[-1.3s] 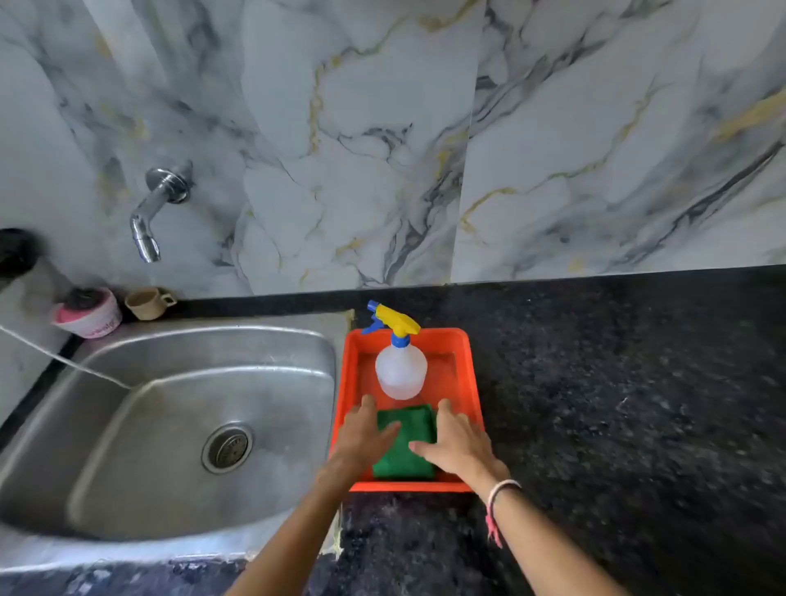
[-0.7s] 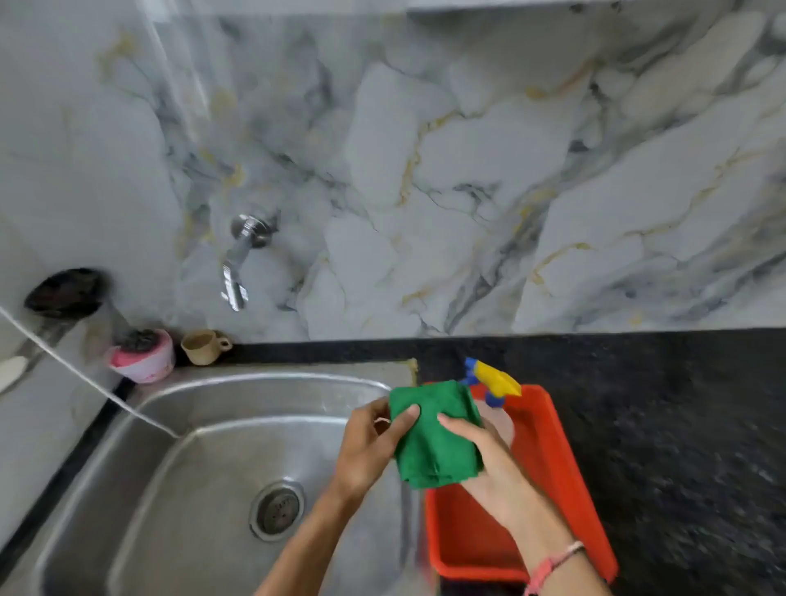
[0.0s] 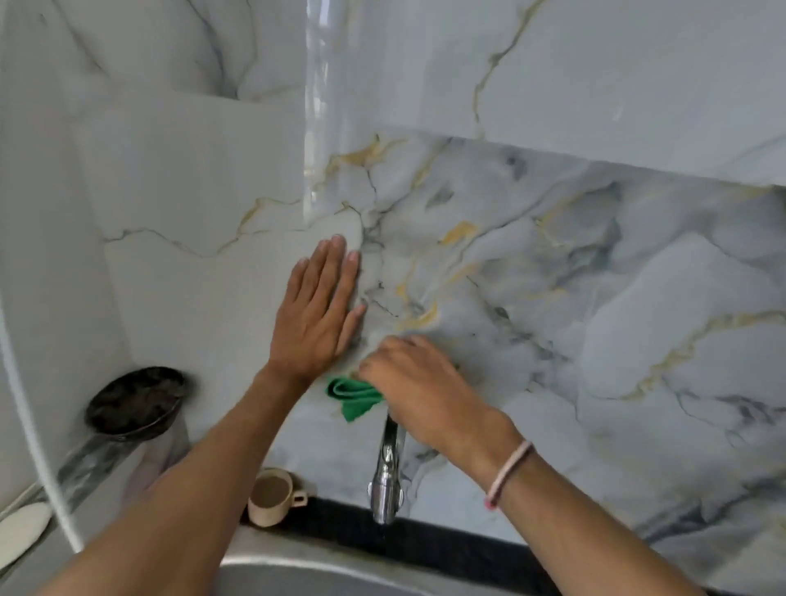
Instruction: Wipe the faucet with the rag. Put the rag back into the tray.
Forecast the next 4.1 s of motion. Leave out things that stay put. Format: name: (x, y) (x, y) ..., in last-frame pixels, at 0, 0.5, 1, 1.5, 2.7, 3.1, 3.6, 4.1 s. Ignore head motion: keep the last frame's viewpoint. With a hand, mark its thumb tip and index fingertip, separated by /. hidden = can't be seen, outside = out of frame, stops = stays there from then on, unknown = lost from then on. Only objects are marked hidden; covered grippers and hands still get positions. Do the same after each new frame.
green rag: (356, 394) (406, 484) (464, 427) (365, 412) (392, 527) (350, 414) (374, 585) outside
left hand: (353, 295)/(343, 247) (353, 301)/(344, 251) (353, 301)/(344, 251) (352, 303)/(345, 252) (351, 303)/(344, 254) (352, 303)/(344, 252) (357, 321)/(341, 275) outside
right hand: (400, 381)/(360, 375) (394, 481)/(397, 455) (459, 421)/(477, 403) (356, 382)/(386, 377) (398, 457)/(365, 456) (306, 418)/(367, 385) outside/(332, 547) outside

